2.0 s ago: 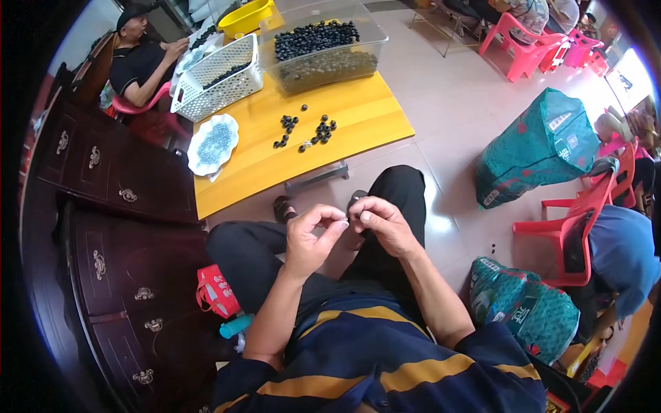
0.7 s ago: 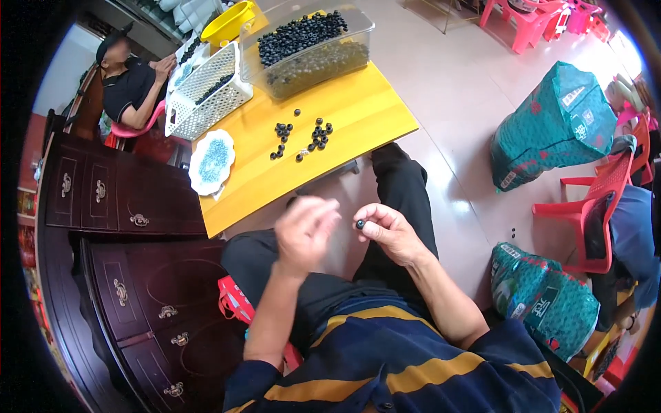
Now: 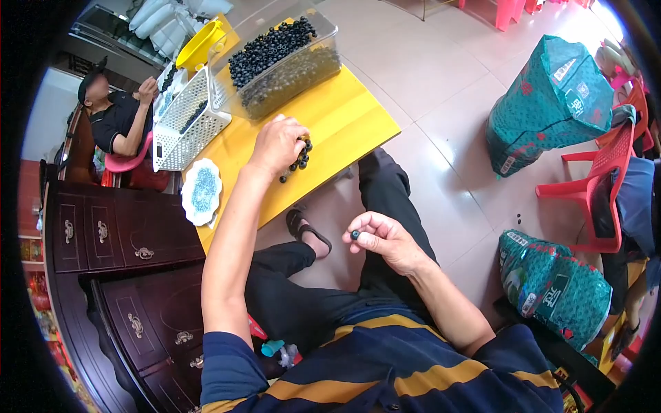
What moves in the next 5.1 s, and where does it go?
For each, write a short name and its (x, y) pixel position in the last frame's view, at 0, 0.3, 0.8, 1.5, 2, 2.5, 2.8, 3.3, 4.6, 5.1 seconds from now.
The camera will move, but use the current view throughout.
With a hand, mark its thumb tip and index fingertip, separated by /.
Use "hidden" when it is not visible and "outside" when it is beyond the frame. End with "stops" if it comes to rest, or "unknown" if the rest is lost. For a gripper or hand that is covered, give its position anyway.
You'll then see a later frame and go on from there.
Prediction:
small black bead: (354, 234) (356, 233) (352, 234) (339, 258) (338, 264) (339, 277) (340, 281) (341, 283) hidden hidden
left hand: (301, 141)/(304, 135) (306, 141)/(306, 138) (311, 206)/(309, 198) (337, 265)/(328, 260) (338, 271)/(329, 267) (344, 286)/(339, 273) (348, 291)/(337, 279) (350, 291)/(344, 276) (232, 160)/(234, 154) (289, 173)/(284, 172)
right hand: (359, 234)/(352, 231) (361, 233)/(353, 229) (357, 236)/(350, 229) (347, 255)/(339, 248) (344, 261)/(337, 254) (345, 273)/(340, 255) (345, 280)/(341, 260) (347, 279)/(344, 261) (351, 240)/(350, 238) (348, 241)/(348, 239)

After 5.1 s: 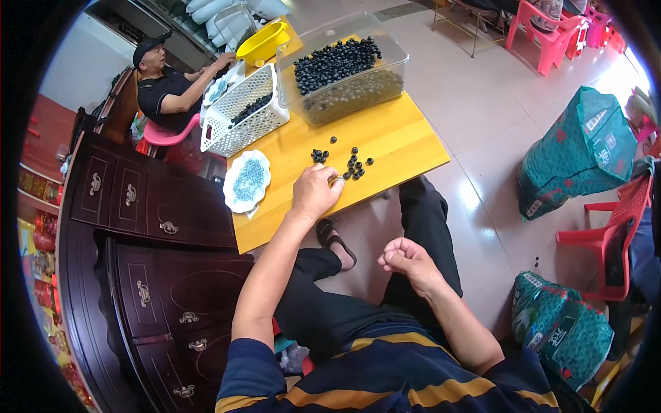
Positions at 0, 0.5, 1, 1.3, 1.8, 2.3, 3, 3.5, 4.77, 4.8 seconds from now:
small black bead: (333, 184) (333, 184) (333, 184) (334, 185) (334, 201) (368, 246) (378, 248) (375, 246) hidden hidden
left hand: (340, 181)/(335, 180) (311, 172)/(309, 168) (290, 208)/(288, 206) (288, 208)/(286, 207) (298, 212)/(298, 210) (360, 249)/(360, 244) (372, 249)/(372, 245) (370, 246)/(371, 241) (373, 255)/(373, 243) (374, 257)/(375, 245)
right hand: (387, 254)/(387, 252) (391, 252)/(390, 252) (342, 210)/(344, 203) (333, 189)/(341, 185) (332, 206)/(336, 196) (377, 245)/(375, 242) (385, 245)/(382, 245) (384, 246)/(376, 239) stops

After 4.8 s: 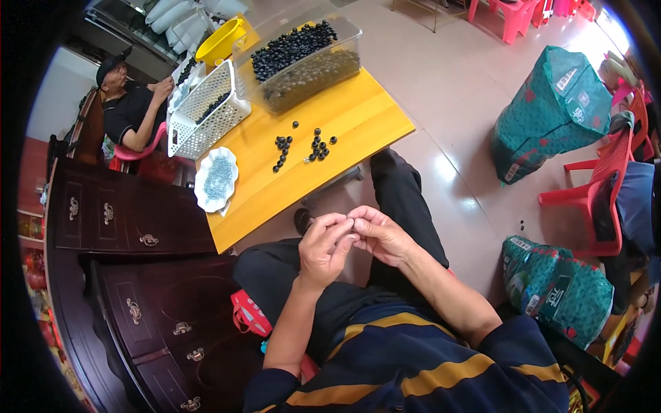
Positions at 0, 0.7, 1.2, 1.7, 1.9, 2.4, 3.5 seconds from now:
small black bead: hidden (352, 224) (353, 223) (350, 225) (346, 230) (344, 232) (341, 239)
left hand: (350, 235)/(349, 222) (272, 150)/(270, 143) (278, 144)/(277, 140) (270, 180)/(272, 179) (316, 216)/(318, 210) (338, 238)/(338, 233) (337, 244)/(334, 239)
right hand: (359, 220)/(352, 216) (360, 223)/(355, 221) (362, 222)/(355, 219) (358, 224)/(353, 222) (353, 229)/(347, 226) (351, 232)/(346, 227) (346, 238)/(344, 234)

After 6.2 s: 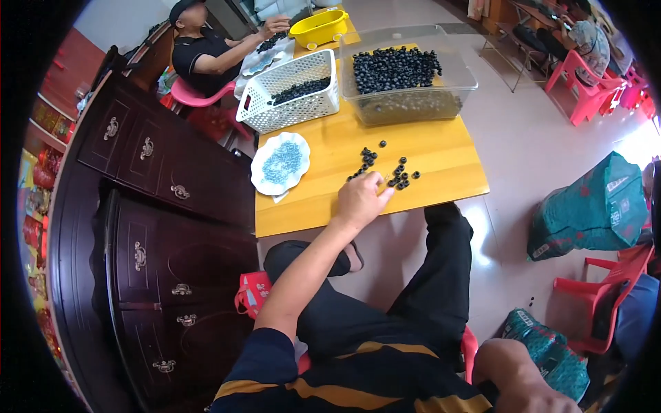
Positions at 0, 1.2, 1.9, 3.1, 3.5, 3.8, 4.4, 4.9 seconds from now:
small black bead: (382, 144) (396, 137) hidden (414, 269) (415, 267) (416, 268) (417, 265) (417, 263)
left hand: (392, 189)/(383, 183) (356, 207)/(354, 203) (363, 209)/(361, 206) (409, 273)/(412, 268) (405, 272)/(411, 259) (345, 168)/(345, 160) (360, 155)/(359, 146) (340, 147)/(338, 147)

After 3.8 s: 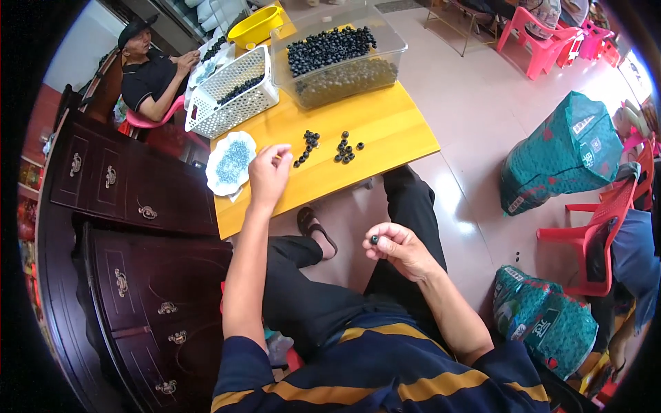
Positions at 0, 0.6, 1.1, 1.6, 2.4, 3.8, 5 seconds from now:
small black bead: (374, 240) (375, 235) (376, 234) (372, 233) (368, 242) (367, 258) (365, 250)
left hand: (288, 156)/(287, 148) (305, 141)/(302, 134) (282, 138)/(280, 138) (337, 224)/(338, 217) (364, 247)/(362, 240) (373, 267)/(371, 255) (369, 255)/(368, 246)
right hand: (381, 241)/(369, 236) (382, 236)/(372, 231) (383, 235)/(372, 228) (379, 233)/(374, 226) (374, 239)/(367, 234) (373, 257)/(373, 247) (376, 246)/(374, 243)

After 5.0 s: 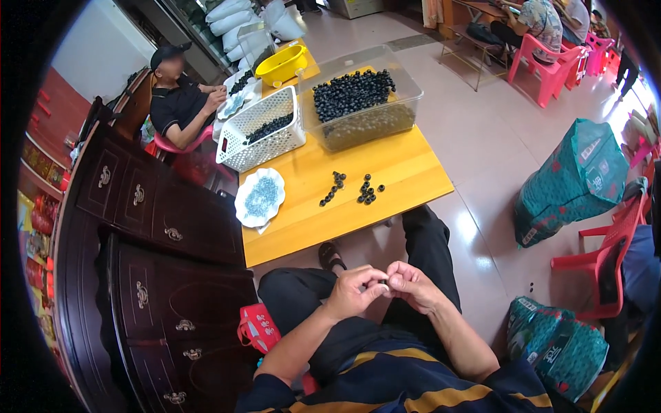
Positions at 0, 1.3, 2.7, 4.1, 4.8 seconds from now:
small black bead: hidden hidden (360, 200) (355, 201) (385, 268)
left hand: (387, 288)/(386, 280) (315, 179)/(317, 175) (318, 246)/(322, 251) (336, 257)/(337, 254) (377, 274)/(378, 268)
right hand: (393, 280)/(391, 277) (403, 265)/(402, 267) (388, 255)/(390, 255) (356, 204)/(359, 197) (389, 268)/(386, 265)

